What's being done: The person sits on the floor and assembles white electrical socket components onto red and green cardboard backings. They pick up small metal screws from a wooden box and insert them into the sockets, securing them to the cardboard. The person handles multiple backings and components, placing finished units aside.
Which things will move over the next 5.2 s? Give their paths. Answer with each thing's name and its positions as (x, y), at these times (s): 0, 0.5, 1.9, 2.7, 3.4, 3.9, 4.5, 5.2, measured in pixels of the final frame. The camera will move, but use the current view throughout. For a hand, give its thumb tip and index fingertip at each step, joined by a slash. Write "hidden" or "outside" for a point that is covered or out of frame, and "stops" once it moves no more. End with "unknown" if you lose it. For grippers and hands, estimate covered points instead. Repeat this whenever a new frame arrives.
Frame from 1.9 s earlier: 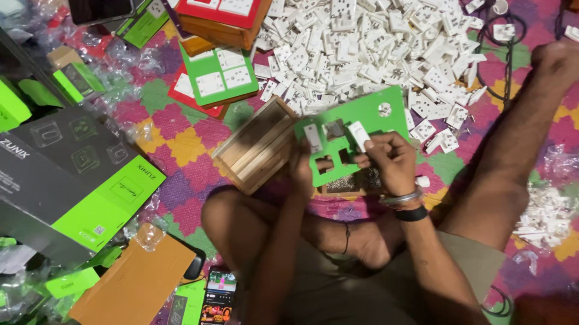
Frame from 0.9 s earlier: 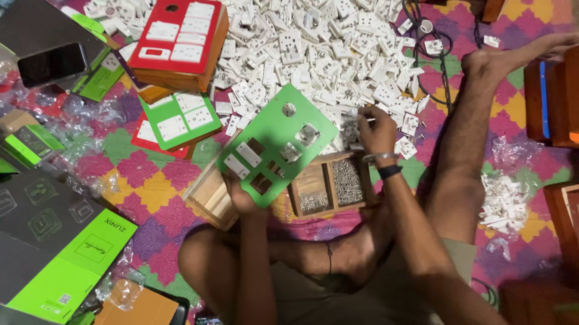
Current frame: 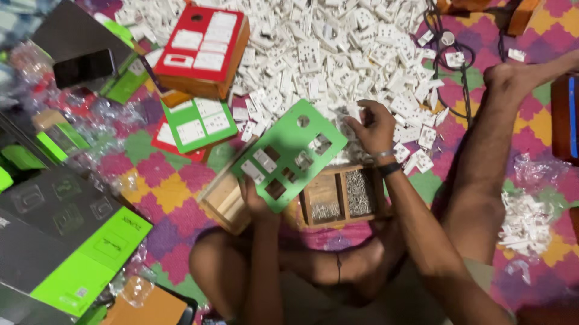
green backing plate with cutouts: (289, 154) (327, 168) (310, 168) (324, 173) (324, 175) (310, 164) (317, 172) (332, 180)
white rectangular switch: (265, 161) (304, 169) (287, 170) (304, 173) (304, 175) (286, 167) (297, 170) (314, 176)
white rectangular switch: (354, 112) (325, 168) (295, 165) (313, 169) (313, 171) (294, 162) (305, 165) (323, 173)
small metal screw: hidden hidden hidden hidden hidden hidden (354, 203) (324, 166)
left hand: (246, 175)/(249, 163) (279, 183)/(280, 167) (265, 183)/(266, 172) (279, 183)/(288, 171) (281, 186)/(292, 175) (265, 182)/(267, 171) (273, 183)/(274, 170) (287, 184)/(292, 168)
right hand: (344, 115)/(357, 102) (331, 174)/(330, 160) (351, 201)/(353, 198) (324, 181)/(321, 176) (320, 179)/(329, 185) (350, 207)/(352, 201) (358, 201)/(365, 203) (329, 165)/(328, 164)

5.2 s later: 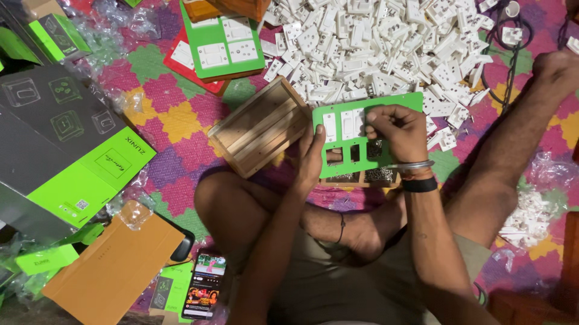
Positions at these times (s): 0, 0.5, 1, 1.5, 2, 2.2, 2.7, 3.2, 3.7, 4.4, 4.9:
green backing plate with cutouts: (367, 133) (370, 136) (335, 109) (341, 117) (363, 128) (362, 129) (366, 131) (366, 136) (338, 106) (342, 118) (357, 127)
white rectangular switch: (347, 125) (351, 127) (312, 106) (320, 112) (344, 122) (345, 123) (349, 125) (350, 128) (312, 104) (320, 112) (338, 119)
white rectangular switch: (358, 123) (360, 125) (322, 102) (330, 109) (355, 119) (355, 120) (358, 122) (359, 126) (321, 100) (330, 109) (349, 116)
small metal screw: hidden hidden hidden hidden hidden hidden hidden hidden hidden (379, 166) (369, 145)
left hand: (319, 127)/(324, 112) (325, 130)/(333, 115) (287, 119)/(287, 105) (296, 123)/(296, 110) (317, 127)/(322, 113) (318, 127)/(326, 115) (324, 131)/(331, 118) (320, 132)/(328, 118) (284, 121)/(288, 108) (293, 120)/(296, 108) (309, 125)/(313, 112)
right hand: (371, 115)/(370, 113) (367, 116)/(369, 112) (386, 147)/(388, 146) (377, 165)/(381, 164) (356, 140)/(353, 135) (354, 143)/(351, 138) (352, 140)/(352, 139) (349, 139)/(356, 146) (376, 162)/(384, 156) (382, 168)/(378, 164) (379, 154)/(373, 147)

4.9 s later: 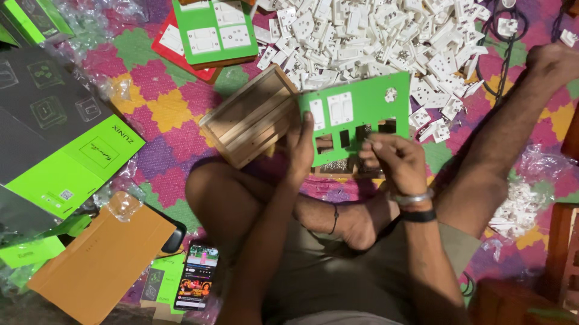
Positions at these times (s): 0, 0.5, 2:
green backing plate with cutouts: (355, 117) (366, 132) (374, 126)
white rectangular switch: (335, 109) (349, 123) (339, 133)
white rectangular switch: (346, 107) hidden (347, 126)
small metal screw: (366, 135) (351, 109) hidden
left hand: (305, 116)/(309, 102) (324, 123)/(331, 111) (323, 131)/(324, 119)
right hand: (376, 145)/(370, 138) (355, 110)/(357, 107) (377, 148)/(376, 146)

